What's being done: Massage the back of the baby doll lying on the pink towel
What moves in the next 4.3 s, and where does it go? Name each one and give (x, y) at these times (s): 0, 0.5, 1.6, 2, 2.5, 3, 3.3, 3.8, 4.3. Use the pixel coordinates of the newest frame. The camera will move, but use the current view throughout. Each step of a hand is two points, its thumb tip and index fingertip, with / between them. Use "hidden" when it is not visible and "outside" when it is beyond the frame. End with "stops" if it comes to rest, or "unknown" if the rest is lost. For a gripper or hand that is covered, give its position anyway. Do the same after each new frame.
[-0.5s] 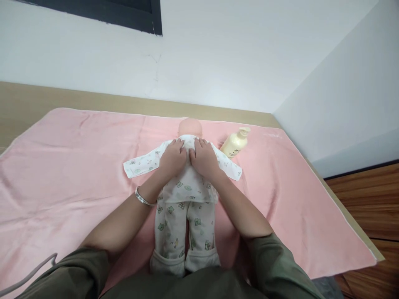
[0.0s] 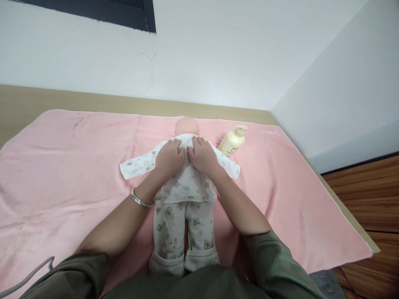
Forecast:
left hand: (181, 147)/(182, 146) (184, 148)/(183, 141) (181, 143)/(180, 139) (180, 143)/(179, 138) (180, 143)/(180, 140) (182, 145)/(180, 138) (202, 126)/(212, 126) (220, 111)/(236, 110) (217, 115)/(233, 113)
right hand: (189, 146)/(192, 138) (190, 146)/(193, 137) (188, 146)/(188, 134) (189, 146)/(187, 134) (189, 145)/(182, 137) (195, 142)/(190, 132) (245, 118)/(251, 99) (232, 118)/(236, 104) (232, 119)/(226, 119)

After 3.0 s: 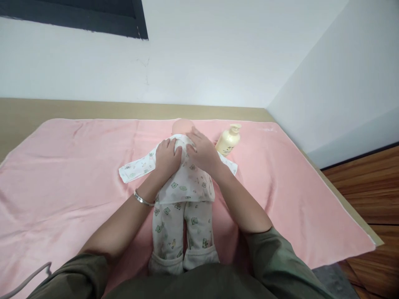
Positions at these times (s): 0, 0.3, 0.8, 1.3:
left hand: (179, 147)/(177, 141) (196, 127)/(207, 127) (213, 112)/(230, 110) (210, 116)/(226, 113)
right hand: (191, 143)/(185, 134) (238, 118)/(242, 99) (225, 118)/(229, 104) (226, 119)/(220, 120)

